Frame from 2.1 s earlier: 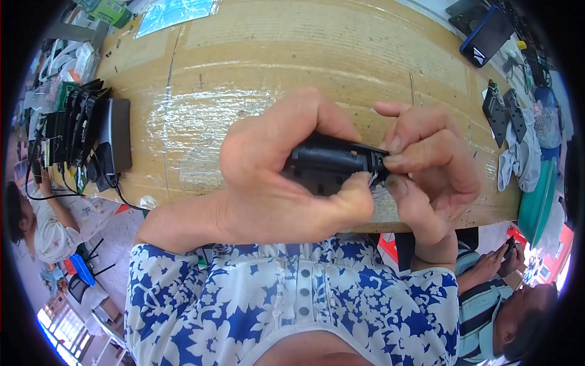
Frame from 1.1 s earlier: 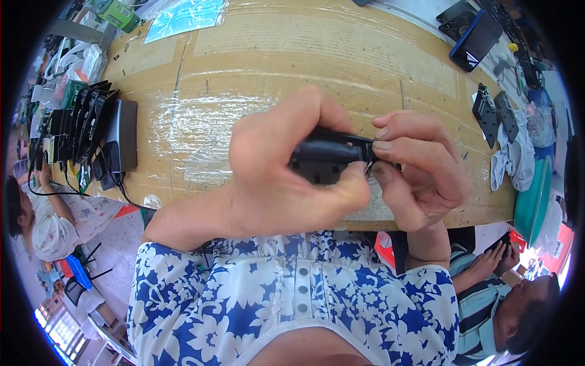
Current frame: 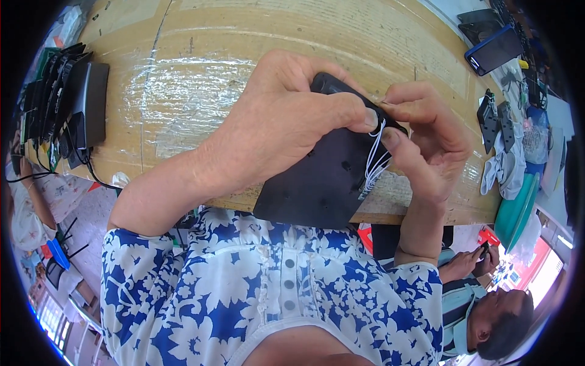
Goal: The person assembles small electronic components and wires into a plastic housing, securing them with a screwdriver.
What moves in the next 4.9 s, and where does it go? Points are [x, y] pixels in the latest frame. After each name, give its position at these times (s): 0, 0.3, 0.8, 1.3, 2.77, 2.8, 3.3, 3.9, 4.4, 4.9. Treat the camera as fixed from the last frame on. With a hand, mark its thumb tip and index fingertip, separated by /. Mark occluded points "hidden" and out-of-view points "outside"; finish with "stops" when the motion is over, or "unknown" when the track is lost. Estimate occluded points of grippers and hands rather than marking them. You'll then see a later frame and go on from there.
black plastic housing with white wires: [322, 169] [321, 168] [321, 164] [323, 169] [316, 237] [315, 241] [310, 247] [292, 234] [283, 235] [281, 242]
left hand: [360, 119]/[364, 111] [362, 118]/[366, 112] [350, 120]/[355, 110] [350, 130]/[353, 116] [328, 243]/[326, 234] [326, 245]/[324, 238] [324, 264]/[330, 237] [338, 218]/[342, 203] [332, 210]/[330, 200] [323, 214]/[323, 207]
right hand: [388, 136]/[393, 116] [387, 136]/[391, 116] [377, 134]/[381, 119] [373, 140]/[376, 124] [360, 235]/[366, 232] [356, 235]/[361, 236] [350, 254]/[353, 250] [363, 214]/[362, 203] [348, 215]/[349, 208] [342, 218]/[345, 213]

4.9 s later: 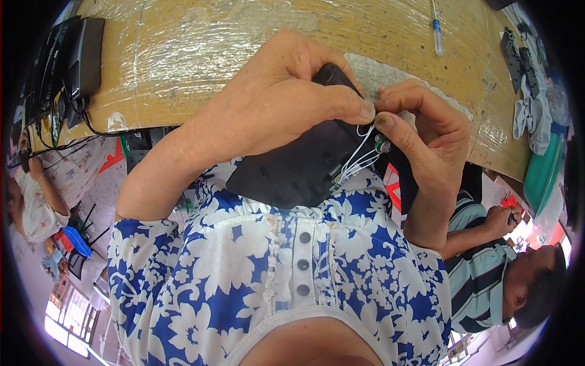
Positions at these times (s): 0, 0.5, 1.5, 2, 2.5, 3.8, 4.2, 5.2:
black plastic housing with white wires: [303, 154] [303, 157] [288, 126] [272, 132] [274, 141] [257, 167] [250, 175] [260, 130]
left hand: [355, 111]/[355, 107] [354, 109]/[351, 109] [377, 81]/[372, 92] [368, 103]/[359, 117] [359, 112]/[357, 127] [291, 137]/[292, 128] [290, 135]/[293, 123] [270, 149]/[264, 132]
right hand: [379, 121]/[383, 113] [379, 125]/[379, 112] [379, 125]/[384, 105] [373, 139]/[377, 127] [370, 137]/[372, 127] [335, 146]/[335, 136] [333, 147]/[335, 137] [319, 158]/[317, 137]

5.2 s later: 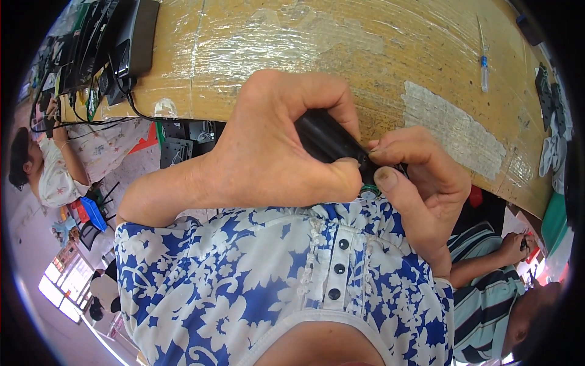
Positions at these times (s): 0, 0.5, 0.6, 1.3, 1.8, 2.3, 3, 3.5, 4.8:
black plastic housing with white wires: [331, 142] [322, 154] [322, 159] [329, 151] [326, 154] [320, 162] [316, 169] [320, 170] [324, 172]
left hand: [339, 162]/[337, 146] [328, 171]/[333, 153] [329, 178]/[335, 156] [333, 172]/[341, 155] [332, 179]/[341, 157] [325, 186]/[335, 167] [321, 195]/[329, 167] [327, 190]/[337, 165] [332, 189]/[340, 166]
right hand: [380, 177]/[382, 157] [382, 188]/[379, 169] [381, 188]/[380, 169] [376, 189]/[376, 168] [375, 184]/[380, 166] [372, 193]/[375, 180] [364, 194]/[379, 171] [372, 191]/[379, 178] [373, 195]/[377, 180]

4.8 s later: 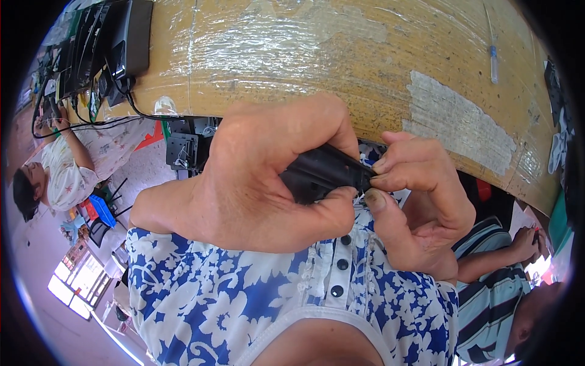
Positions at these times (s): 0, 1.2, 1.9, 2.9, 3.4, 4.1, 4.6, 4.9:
black plastic housing with white wires: [324, 173] [327, 159] [326, 162] [297, 163] [299, 176] [299, 174] [332, 119] [336, 129]
left hand: [334, 190]/[341, 167] [329, 178]/[343, 158] [332, 171]/[340, 155] [327, 123]/[336, 110] [329, 133]/[329, 112] [322, 138]/[326, 125] [332, 137]/[325, 121] [334, 146]/[331, 129]
right hand: [377, 196]/[381, 181] [375, 193]/[379, 167] [376, 188]/[380, 165] [371, 139]/[361, 110] [365, 137]/[368, 105] [358, 154]/[359, 132] [366, 150]/[367, 137] [366, 163]/[379, 132]

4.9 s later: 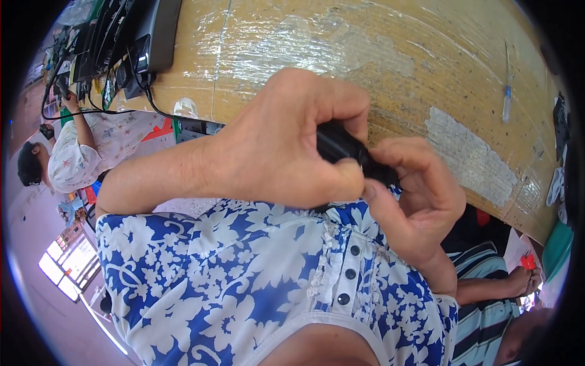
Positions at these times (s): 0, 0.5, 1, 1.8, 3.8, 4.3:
black plastic housing with white wires: [340, 146] [310, 175] [311, 179] [421, 111] [429, 119] [442, 124]
left hand: [336, 163]/[335, 147] [302, 185]/[310, 167] [303, 187]/[312, 167] [447, 35]/[451, 43] [472, 70]/[468, 60] [479, 88]/[473, 70]
right hand: [366, 183]/[382, 154] [339, 215]/[365, 177] [342, 207]/[362, 171] [500, 63]/[473, 42] [498, 97]/[496, 67] [497, 113]/[502, 71]

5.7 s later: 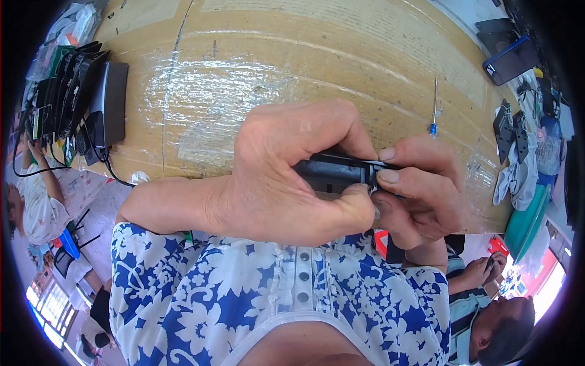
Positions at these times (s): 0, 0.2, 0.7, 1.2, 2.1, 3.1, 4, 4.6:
black plastic housing with white wires: [336, 174] [338, 171] [338, 171] [346, 171] [333, 180] [321, 151] stops
left hand: [348, 181]/[354, 164] [349, 177]/[354, 159] [351, 176]/[359, 159] [356, 180]/[361, 158] [355, 151]/[361, 124] [343, 112]/[358, 104] [353, 100]/[356, 105] [345, 100]/[360, 97]
right hand: [368, 191]/[383, 175] [369, 186]/[387, 168] [368, 184]/[385, 168] [372, 191]/[393, 160] [397, 140]/[388, 115] [385, 128]/[378, 98] [375, 128]/[380, 98] [377, 122]/[378, 93]

